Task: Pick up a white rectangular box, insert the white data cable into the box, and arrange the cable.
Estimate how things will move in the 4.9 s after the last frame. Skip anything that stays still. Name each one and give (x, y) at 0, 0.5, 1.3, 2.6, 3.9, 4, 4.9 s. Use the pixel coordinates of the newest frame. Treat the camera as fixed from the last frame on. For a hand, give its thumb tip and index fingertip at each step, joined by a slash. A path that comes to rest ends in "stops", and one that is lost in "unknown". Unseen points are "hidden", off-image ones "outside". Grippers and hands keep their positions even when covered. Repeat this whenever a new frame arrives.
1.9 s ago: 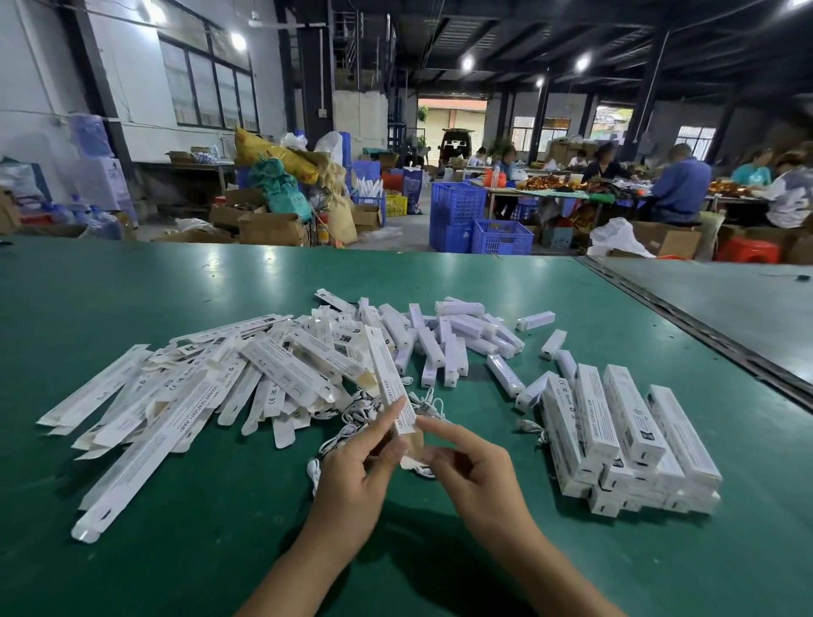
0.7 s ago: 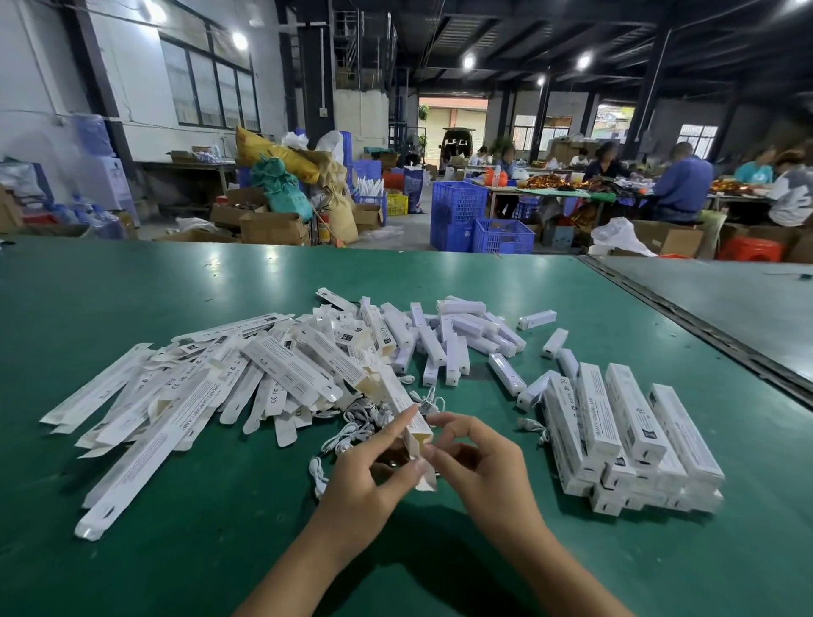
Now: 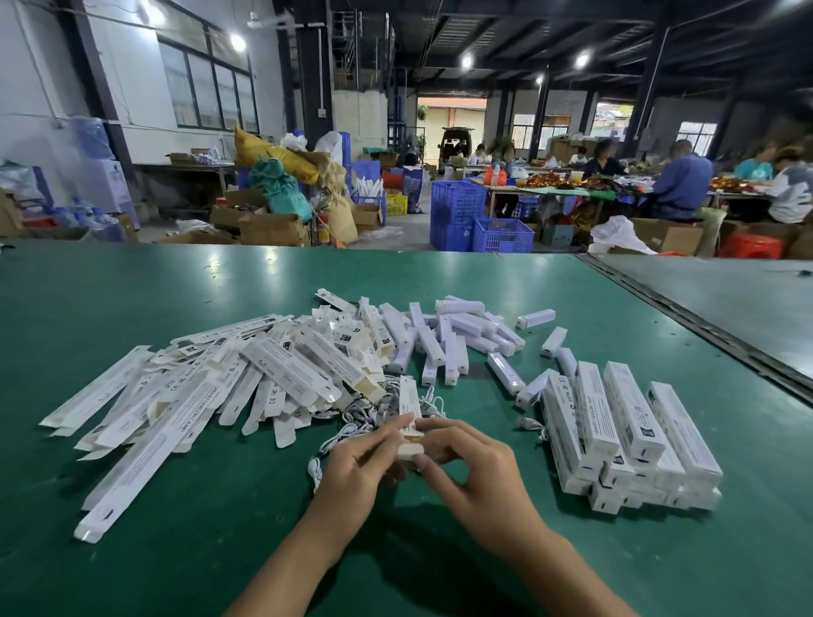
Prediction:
white rectangular box: (409, 412) (404, 409) (400, 409) (339, 413) (340, 427) (339, 428) (307, 426)
small white light bar: (451, 359) (451, 359) (451, 359) (451, 359) (450, 392) (443, 408) (430, 436)
left hand: (402, 434)/(420, 414) (404, 437)/(420, 412) (416, 452)/(428, 444) (375, 417)/(363, 463) (367, 416)/(373, 442) (366, 416)/(371, 440) (338, 408)/(353, 434)
right hand: (417, 454)/(415, 446) (422, 450)/(421, 440) (413, 455)/(429, 438) (447, 411)/(451, 407) (463, 410)/(463, 409) (462, 425)/(464, 429) (460, 456)/(455, 452)

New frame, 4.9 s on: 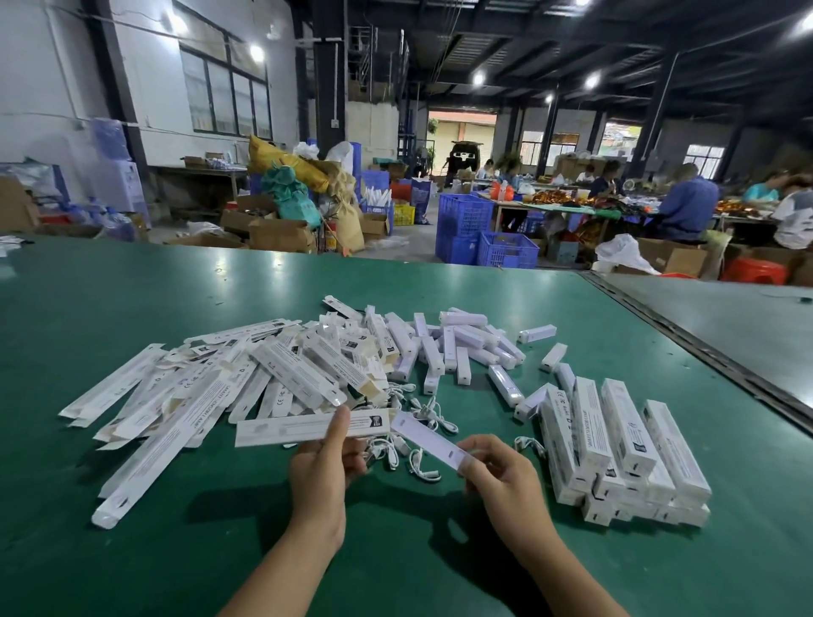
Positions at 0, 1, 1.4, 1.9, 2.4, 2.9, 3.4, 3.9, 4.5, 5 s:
white rectangular box: (314, 427) (372, 437) (364, 430) (325, 421) (311, 422) (361, 432) (367, 430) (376, 436) (389, 427) (400, 419)
small white light bar: (432, 441) (450, 456) hidden hidden hidden hidden hidden hidden hidden hidden
coiled white data cable: (423, 467) (423, 467) (423, 467) (419, 468) (420, 481) (445, 453) (444, 460) (452, 467) hidden hidden
left hand: (344, 412)/(357, 438) (404, 441)/(404, 443) (396, 430)/(403, 446) (351, 409)/(360, 419) (337, 409)/(347, 427) (388, 431)/(389, 442) (389, 430)/(394, 441) (404, 440)/(407, 450) (389, 439)/(414, 486) (446, 484)/(415, 410)
right hand: (459, 464)/(454, 459) (462, 445)/(445, 434) (486, 425)/(445, 420) (423, 486)/(411, 453) (410, 487)/(414, 452) (444, 462)/(445, 450) (437, 476)/(442, 453) (442, 478)/(450, 442) (429, 483)/(443, 474) (431, 466)/(446, 475)

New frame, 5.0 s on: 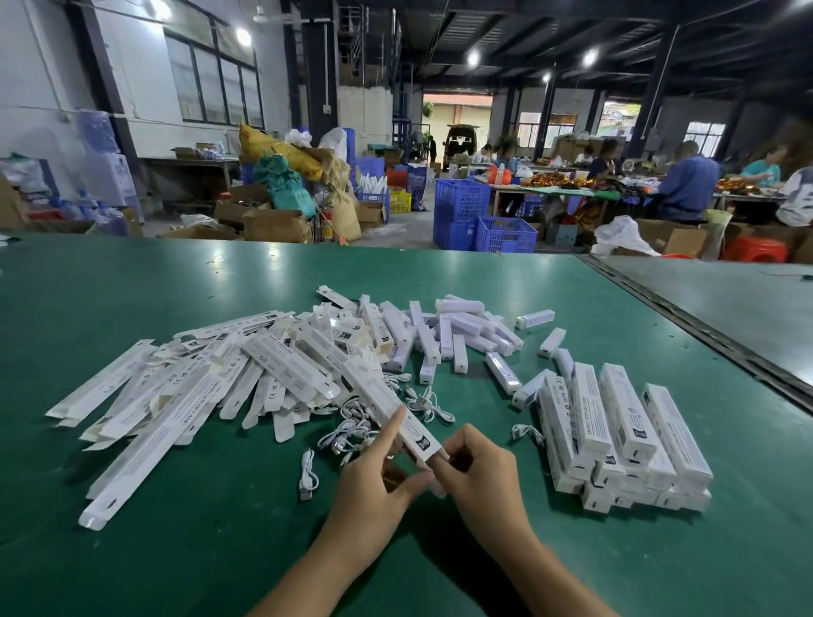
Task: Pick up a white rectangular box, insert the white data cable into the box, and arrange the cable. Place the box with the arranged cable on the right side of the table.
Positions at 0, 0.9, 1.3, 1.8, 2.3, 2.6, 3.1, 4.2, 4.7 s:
white rectangular box: (393, 411) (396, 409) (397, 412) (398, 410) (404, 419) (414, 426) (414, 416) (577, 393) (576, 405)
left hand: (440, 476)/(408, 402) (420, 449)/(416, 421) (418, 445)/(419, 421) (419, 445)/(420, 419) (427, 451)/(430, 434) (437, 462)/(435, 444) (442, 459)/(432, 435) (421, 436)/(412, 402) (410, 461)/(416, 462)
right hand: (425, 457)/(441, 466) (418, 472)/(421, 456) (427, 459)/(428, 446) (428, 462)/(430, 457) (429, 464)/(431, 453) (431, 470)/(435, 464) (432, 461)/(432, 447) (568, 421)/(577, 427) (466, 445)/(482, 451)

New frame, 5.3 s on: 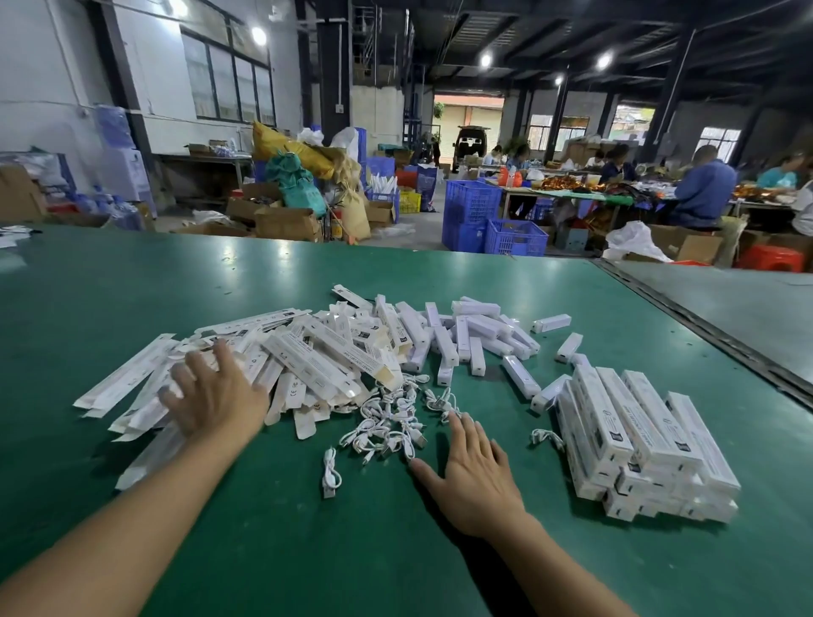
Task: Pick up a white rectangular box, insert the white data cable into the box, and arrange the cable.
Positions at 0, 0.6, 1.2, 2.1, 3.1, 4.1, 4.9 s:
white rectangular box: (171, 439) (312, 396) (379, 428) (411, 399) (401, 401) (387, 407) (387, 409)
left hand: (259, 391)/(215, 350) (323, 360)/(284, 337) (349, 400)/(357, 383) (407, 432)/(376, 372) (428, 471)/(419, 411) (421, 445)/(425, 426) (414, 450)/(434, 422)
right hand: (413, 456)/(454, 407) (425, 436)/(455, 396) (394, 448)/(384, 446) (411, 445)/(421, 431) (433, 453)/(442, 417) (440, 476)/(433, 438) (430, 459)/(434, 434)

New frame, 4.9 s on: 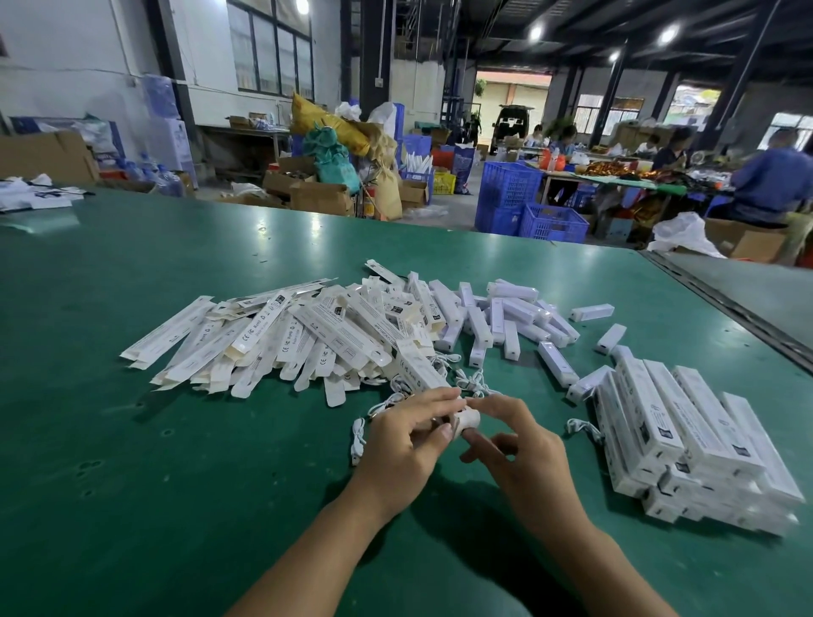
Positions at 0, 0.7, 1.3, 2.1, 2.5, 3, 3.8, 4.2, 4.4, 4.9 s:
white rectangular box: (428, 379) (431, 377) (456, 382) (394, 387) (386, 378) (386, 377) (382, 384) (362, 383) (356, 381) (363, 378)
small white light bar: (588, 384) (588, 384) (588, 384) (588, 384) (593, 380) (579, 382) (513, 416) (488, 404) (470, 411) (465, 427)
small white light bar: (558, 364) (558, 364) (558, 364) (558, 364) (557, 363) (536, 362) (523, 361) stops
left hand: (447, 426)/(469, 400) (458, 426)/(466, 404) (409, 373)/(424, 374) (405, 377)/(404, 382) (413, 383)/(413, 390) (411, 382)/(412, 391) (383, 370)/(388, 383) (366, 371)/(372, 381) (365, 370)/(370, 379) (376, 366)/(370, 391)
right hand: (463, 436)/(470, 411) (465, 438)/(467, 435) (487, 424)/(509, 371) (508, 408)/(515, 386) (511, 391)/(528, 391) (520, 398)/(530, 401) (525, 440)/(515, 429) (515, 420)/(514, 414) (493, 430)/(493, 423) (494, 436)/(493, 410)

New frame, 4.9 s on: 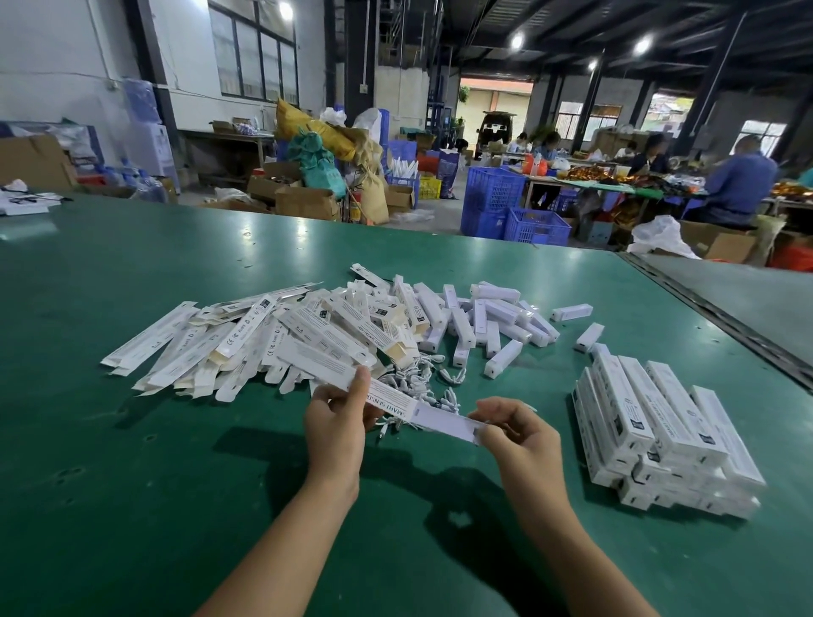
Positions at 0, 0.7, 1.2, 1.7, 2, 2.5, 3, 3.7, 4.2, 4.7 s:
white rectangular box: (347, 379) (367, 389) (383, 392) (391, 396) (375, 392) (378, 393) stops
small white light bar: (447, 424) (464, 404) hidden hidden hidden hidden hidden hidden hidden hidden
coiled white data cable: (565, 420) (565, 420) (565, 420) (565, 420) (539, 425) (501, 434) (491, 421) (465, 420) (464, 421) (459, 425)
left hand: (360, 366)/(355, 392) (397, 388)/(389, 385) (421, 398)/(405, 390) (426, 395)/(414, 404) (400, 387)/(398, 399) (401, 388)/(397, 397) (402, 389)/(399, 391) (415, 392)/(408, 396) (412, 391)/(407, 397) (409, 388)/(403, 398)
right hand: (475, 432)/(473, 407) (488, 401)/(495, 405) (453, 427)/(445, 416) (460, 434)/(452, 418) (483, 425)/(503, 390) (489, 438)/(492, 423) (486, 421)/(488, 410) (466, 422)/(464, 414) (461, 424)/(463, 414) (461, 428)/(464, 402)

